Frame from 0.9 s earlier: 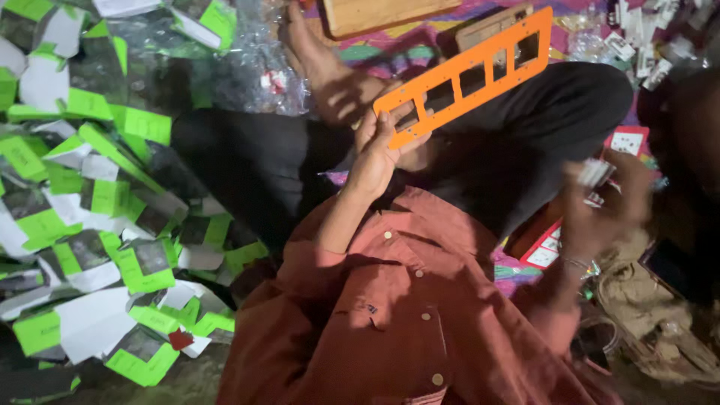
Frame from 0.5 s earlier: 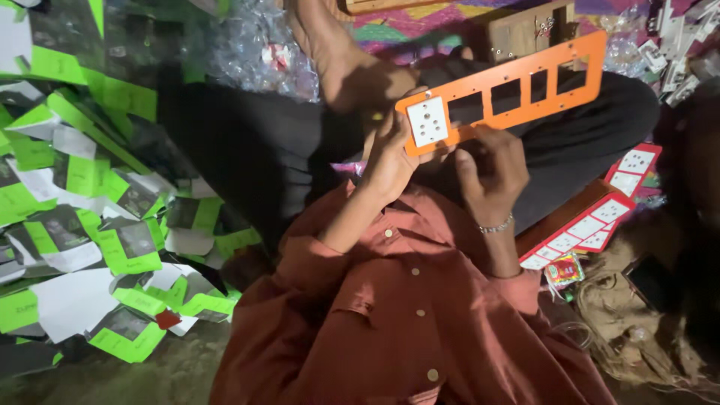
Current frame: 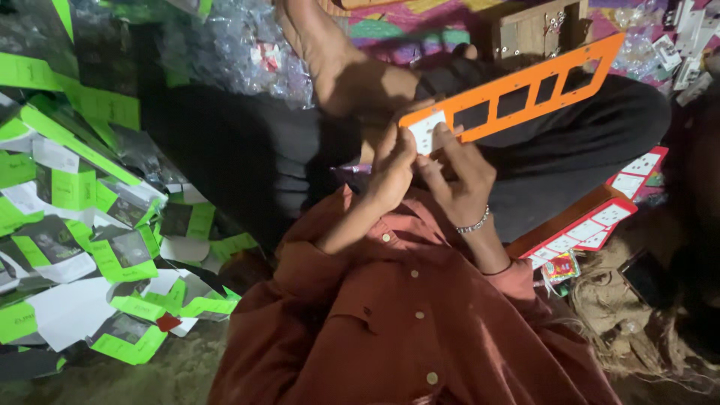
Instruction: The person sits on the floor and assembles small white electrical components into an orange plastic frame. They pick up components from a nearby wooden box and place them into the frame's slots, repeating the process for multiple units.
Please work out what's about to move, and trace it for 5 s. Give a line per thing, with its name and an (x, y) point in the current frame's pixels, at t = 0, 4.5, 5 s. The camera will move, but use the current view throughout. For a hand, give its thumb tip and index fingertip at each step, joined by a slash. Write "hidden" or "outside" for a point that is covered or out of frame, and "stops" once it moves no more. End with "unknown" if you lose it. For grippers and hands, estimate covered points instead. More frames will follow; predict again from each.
orange plastic frame: (512, 97) (351, 132) (338, 112)
white socket module: (428, 132) (294, 115) (281, 98)
handful of white components: hidden (690, 163) (491, 220)
left hand: (405, 131)/(422, 104) (291, 110)/(295, 99) (275, 81)/(280, 71)
right hand: (427, 155)/(448, 126) (672, 174)/(694, 136) (499, 225)/(501, 208)

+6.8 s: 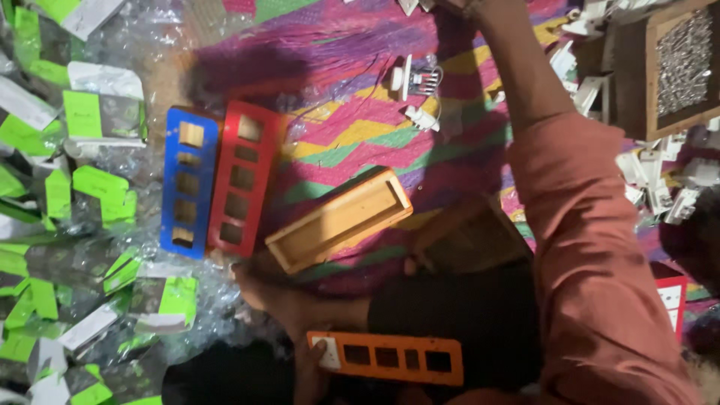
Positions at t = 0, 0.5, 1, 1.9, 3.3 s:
orange plastic frame: (386, 358) (394, 343) (396, 312) (287, 251) (398, 330)
white socket module: (326, 352) (334, 340) (340, 313) (270, 310) (340, 378)
handful of white switches: hidden hidden outside (621, 334) (504, 329)
left hand: (321, 337)/(325, 325) (331, 331)/(333, 316) (336, 304)/(339, 291) (255, 320)/(264, 287) (331, 391)/(332, 357)

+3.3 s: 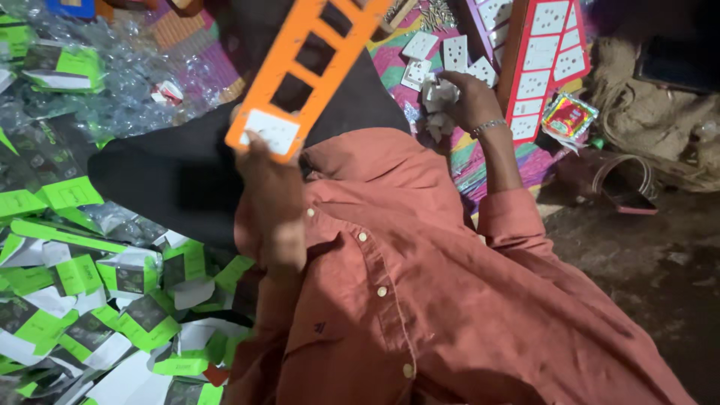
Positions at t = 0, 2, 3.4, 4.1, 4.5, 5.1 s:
orange plastic frame: (312, 56) (327, 55) (343, 29) (337, 24) (343, 30) (371, 58)
white socket module: (270, 132) (298, 107) (313, 100) (307, 87) (310, 95) (312, 102)
handful of white switches: (440, 97) (429, 119) stops
left hand: (259, 135)/(259, 116) (280, 109)/(276, 89) (302, 98)/(307, 75) (304, 96)/(309, 80) (307, 99)/(311, 82) (311, 102)/(303, 89)
right hand: (450, 103)/(443, 75) (403, 44)/(397, 22) (323, 90)/(319, 84) (319, 93)/(316, 87) (322, 101)/(315, 60) (319, 92)/(318, 74)

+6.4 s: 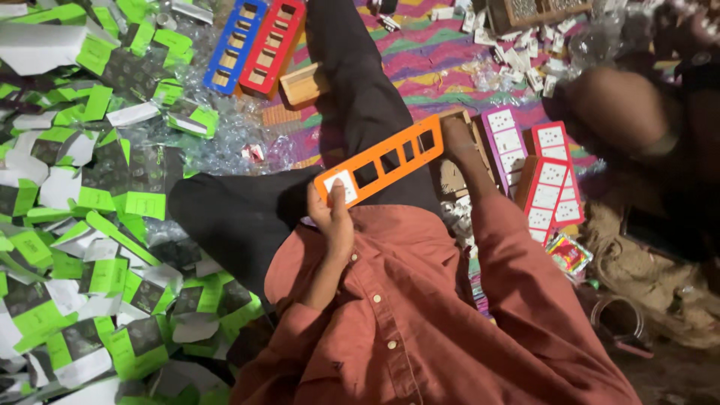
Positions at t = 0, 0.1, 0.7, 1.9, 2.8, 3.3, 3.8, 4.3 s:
orange plastic frame: (380, 161) (387, 158) (387, 240) (416, 279) (417, 288) (423, 277) stops
white socket module: (340, 188) (346, 185) (347, 205) (374, 228) stops
left hand: (337, 184)/(333, 177) (343, 181)/(339, 176) (336, 186)/(345, 176) (365, 225)/(362, 205) (364, 239)/(362, 220) (368, 233)/(366, 212) stops
right hand: (423, 130)/(423, 123) (431, 129)/(438, 119) (386, 190)/(386, 189) (373, 213)/(371, 214) (377, 229)/(372, 224) (376, 221)/(375, 221) (376, 223)/(373, 223) (377, 214)/(376, 216)

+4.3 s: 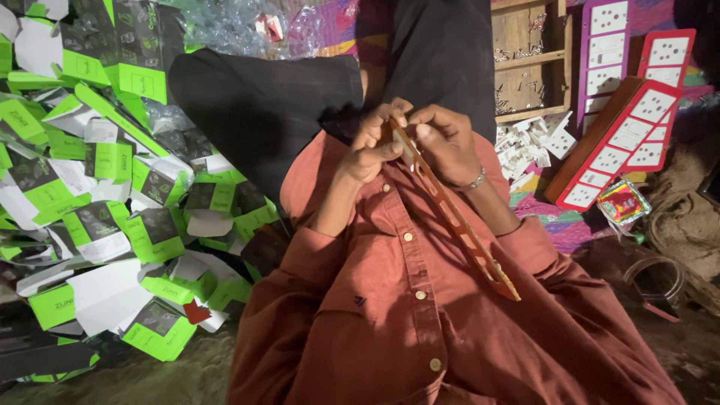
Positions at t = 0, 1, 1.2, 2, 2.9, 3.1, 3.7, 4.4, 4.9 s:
orange plastic frame: (454, 209) (450, 222) (441, 209) (441, 197) (445, 188) (442, 174) (485, 80) (389, 30) (375, 28)
white socket module: (406, 150) (403, 160) (398, 154) (398, 142) (399, 137) (395, 128) (414, 132) (379, 108) (387, 103)
left hand: (400, 149)/(401, 123) (396, 154)/(393, 124) (394, 149)/(391, 122) (389, 137)/(385, 110) (394, 134)/(390, 109) (391, 122)/(389, 98) (401, 125)/(395, 109) (378, 115)/(373, 87) (393, 114)/(370, 70)
right hand: (413, 128)/(412, 129) (409, 140)/(408, 137) (403, 134)/(401, 132) (403, 126)/(401, 121) (402, 114)/(401, 115) (432, 103)/(418, 103) (554, 64)/(511, 52) (499, 81)/(506, 81) (509, 80)/(516, 81)

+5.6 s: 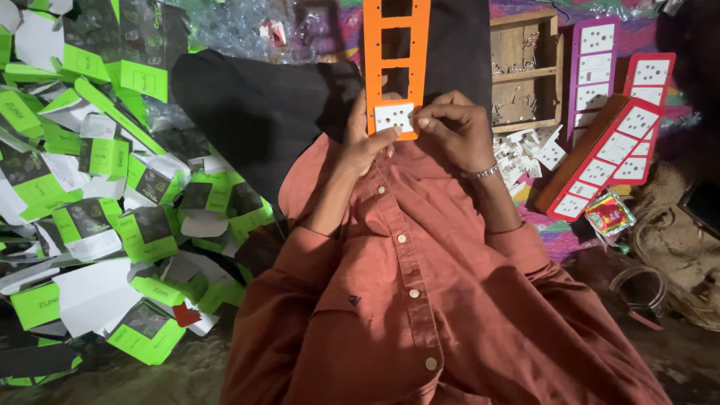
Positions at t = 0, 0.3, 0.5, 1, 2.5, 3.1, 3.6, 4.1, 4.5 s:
orange plastic frame: (396, 45) (396, 45) (396, 45) (390, 41) (342, 45) (336, 41) (341, 39) (352, 50) (352, 51)
white socket module: (394, 118) (394, 119) (394, 120) (387, 121) (347, 122) (346, 118) (357, 117) (360, 122) (358, 124)
left hand: (397, 130)/(382, 81) (396, 131)/(381, 79) (395, 131)/(381, 79) (391, 127)/(378, 84) (343, 126)/(343, 89) (342, 120)/(339, 90) (347, 126)/(350, 88) (354, 129)/(360, 86) (353, 130)/(360, 86)
right hand: (421, 122)/(419, 115) (417, 124)/(415, 115) (413, 126)/(410, 118) (405, 122)/(418, 103) (476, 46)/(496, 51) (475, 54)/(486, 51) (504, 63)/(502, 62) (377, 130)/(379, 123) (376, 130)/(380, 125)

